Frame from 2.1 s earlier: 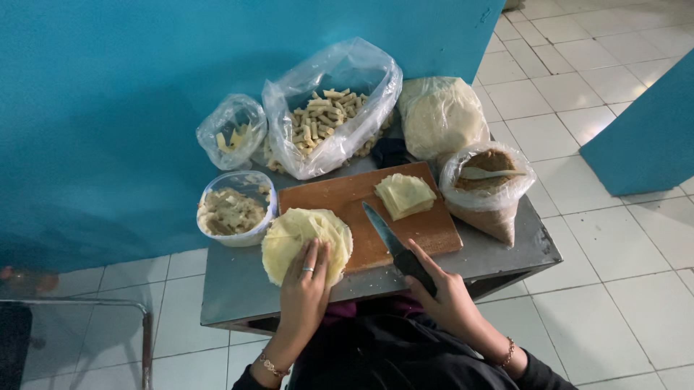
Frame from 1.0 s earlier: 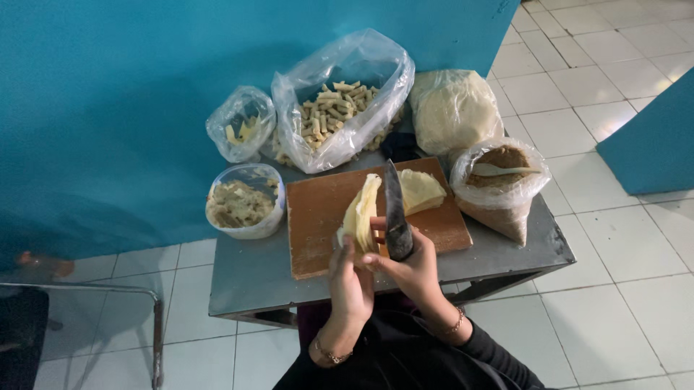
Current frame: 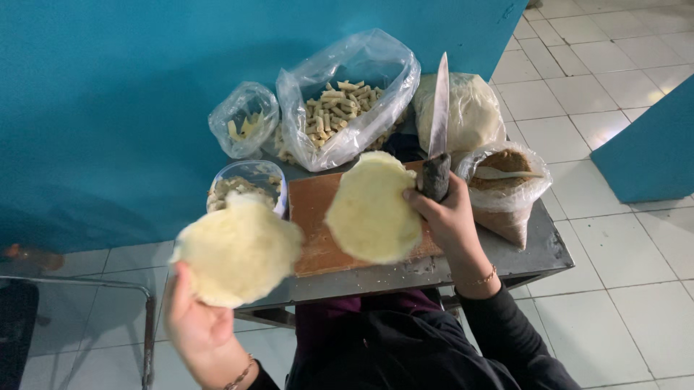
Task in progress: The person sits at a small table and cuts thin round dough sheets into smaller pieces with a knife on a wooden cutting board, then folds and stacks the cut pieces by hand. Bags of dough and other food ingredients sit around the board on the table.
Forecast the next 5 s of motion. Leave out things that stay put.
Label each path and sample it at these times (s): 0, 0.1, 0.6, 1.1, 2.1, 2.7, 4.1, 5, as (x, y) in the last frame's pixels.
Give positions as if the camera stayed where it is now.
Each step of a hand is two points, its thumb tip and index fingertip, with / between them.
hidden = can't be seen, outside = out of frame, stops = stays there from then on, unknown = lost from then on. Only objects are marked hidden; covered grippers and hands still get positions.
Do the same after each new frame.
kitchen knife with black handle: (438, 132) (420, 125) (396, 156) (368, 222) (355, 225) (357, 223) (355, 220) (352, 218)
stack of round dough sheets: (236, 251) (202, 261) (246, 248) (292, 254) (283, 275) stops
stack of round dough sheets: (374, 208) (384, 200) (347, 222) stops
left hand: (182, 265)/(205, 242) (158, 278)/(180, 255) (213, 261)/(229, 243) (292, 288)/(302, 258) (311, 245)/(316, 221) (323, 209)/(349, 199) stops
right hand: (405, 191)/(415, 182) (396, 192)/(396, 174) (391, 193)/(406, 176) (378, 248)/(376, 208) (371, 260)/(360, 226) (367, 245)/(360, 217) (367, 249)/(361, 216) (362, 245)/(355, 210)

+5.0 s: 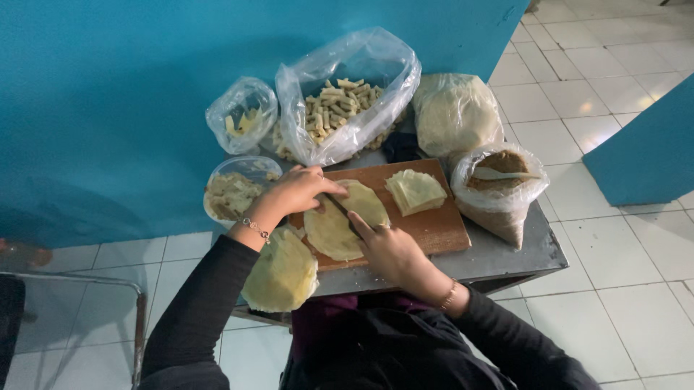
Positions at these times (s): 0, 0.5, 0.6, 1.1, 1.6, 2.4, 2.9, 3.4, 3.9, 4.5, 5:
left hand: (319, 209)/(345, 193) (319, 209)/(348, 191) (319, 210)/(346, 192) (320, 204)/(305, 180) (322, 206)/(315, 199) (316, 205)/(311, 197) (317, 203)/(312, 198) (311, 218)/(312, 214) (310, 206)/(306, 197) (316, 208)/(345, 196) (316, 210)/(341, 195)
right hand: (358, 244)/(352, 209) (369, 249)/(367, 244) (364, 246)/(362, 233) (359, 236)/(356, 207) (364, 225)/(360, 201) (363, 243)/(357, 211) (360, 246)/(352, 234) (360, 238)/(352, 205) (361, 246)/(354, 214) (371, 251)/(357, 219) (372, 255)/(361, 219)

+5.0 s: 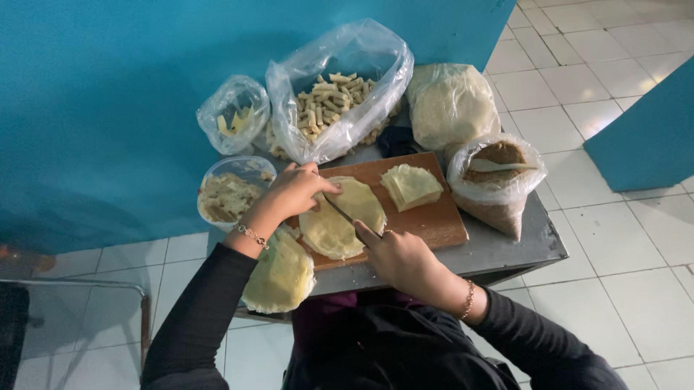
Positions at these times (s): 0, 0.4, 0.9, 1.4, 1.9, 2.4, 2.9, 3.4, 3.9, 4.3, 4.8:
kitchen knife with black handle: (349, 219) (350, 219) (356, 223) (358, 228) (359, 228) (370, 238) (377, 244) (387, 255) (392, 266) (382, 270) (379, 258)
left hand: (314, 207)/(339, 192) (316, 206)/(341, 190) (318, 209)/(341, 189) (331, 224)/(359, 210) (334, 228)/(359, 210) (333, 233)/(358, 213) (332, 233)/(359, 211) (333, 233)/(361, 210) (339, 263)/(338, 233) (350, 249)/(331, 231) (337, 247)/(328, 241)
right hand: (371, 251)/(359, 215) (381, 253)/(365, 217) (376, 260)/(368, 229) (377, 263)/(371, 231) (378, 262)/(375, 229) (393, 276)/(382, 237) (403, 288)/(395, 249) (413, 298)/(407, 259) (412, 306)/(404, 262) (395, 299)/(388, 258) (392, 288)/(387, 244)

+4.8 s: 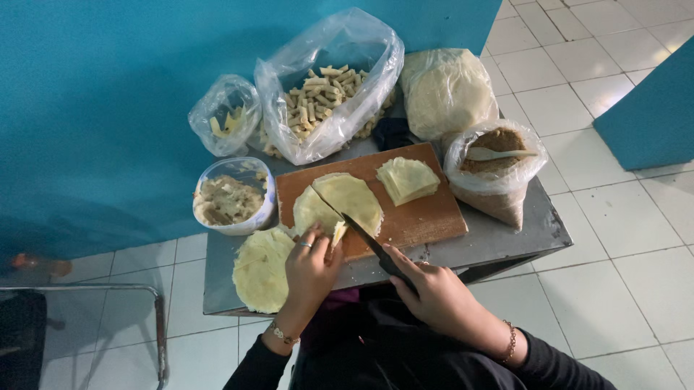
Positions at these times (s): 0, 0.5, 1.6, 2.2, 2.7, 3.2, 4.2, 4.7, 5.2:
kitchen knife with black handle: (380, 252) (379, 255) (366, 254) (388, 199) (391, 164) (374, 173) (363, 195) (366, 195) (424, 184)
stack of round dough sheets: (338, 211) (338, 211) (338, 211) (338, 211) (358, 200) (355, 201) (356, 202) (357, 201) (369, 186)
left hand: (338, 243)/(329, 238) (340, 252)/(336, 241) (307, 253)/(304, 257) (290, 246)/(299, 240) (327, 167)/(335, 164) (335, 181)/(331, 161) (345, 189)/(326, 176) (346, 188)/(332, 157) (366, 176)/(368, 159)
right hand: (394, 282)/(387, 238) (396, 289)/(387, 250) (384, 293)/(379, 252) (379, 236)/(370, 226) (379, 210)/(385, 199) (374, 211)/(386, 196) (367, 225)/(382, 209) (369, 226)/(383, 211) (389, 211)/(404, 205)

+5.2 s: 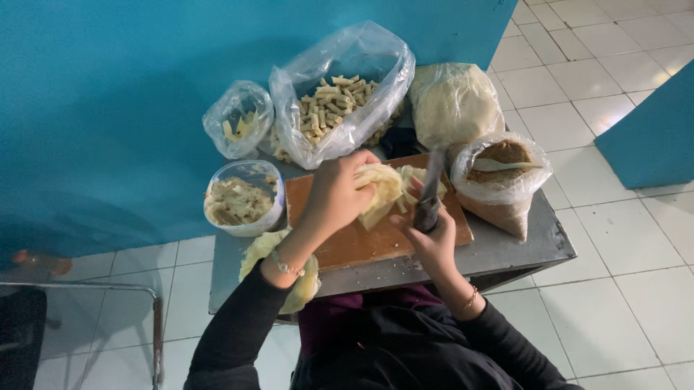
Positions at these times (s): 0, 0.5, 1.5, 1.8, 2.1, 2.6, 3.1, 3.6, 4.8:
kitchen knife with black handle: (429, 193) (354, 167) (373, 219) (355, 220) (356, 220) (353, 217) (354, 219) (349, 221) (349, 216)
stack of round dough sheets: (376, 193) (342, 203) (345, 211) stops
left hand: (374, 183)/(376, 166) (327, 211)/(314, 194) (339, 218)/(346, 209) (325, 201)/(343, 184) (330, 211)/(352, 199) (326, 209)/(350, 203) (326, 213)/(350, 203) (320, 198)/(348, 183) (323, 210)/(348, 201)
right hand: (395, 218)/(409, 213) (371, 201)/(378, 182) (388, 247)/(388, 215) (369, 252)/(362, 212) (372, 252)/(362, 215) (365, 240)/(358, 211) (368, 247)/(359, 215) (376, 264)/(360, 228) (361, 242)/(359, 211)

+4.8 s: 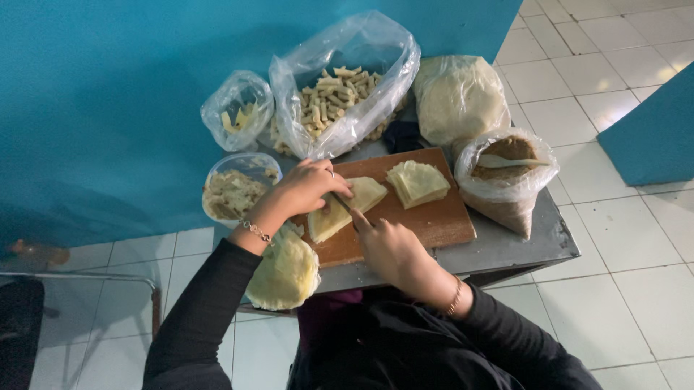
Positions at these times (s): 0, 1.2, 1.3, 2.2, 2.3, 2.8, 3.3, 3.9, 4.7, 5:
kitchen knife with black handle: (349, 210) (351, 207) (357, 214) (359, 218) (366, 224) (395, 252) (355, 212) (350, 207) (356, 221) (362, 228)
left hand: (323, 204)/(348, 195) (326, 205)/(349, 195) (324, 205)/(348, 195) (327, 213)/(350, 197) (328, 213)/(351, 196) (330, 200)/(351, 186) (327, 196)/(352, 187) (328, 197)/(350, 188) (329, 208)/(314, 202) (332, 210)/(318, 202)
right hand: (361, 237)/(359, 205) (376, 245)/(359, 208) (380, 248)/(363, 213) (382, 258)/(372, 221) (379, 261)/(373, 237) (419, 286)/(408, 248) (375, 243)/(368, 210) (366, 240)/(363, 207) (381, 268)/(377, 234) (380, 266)/(377, 230)

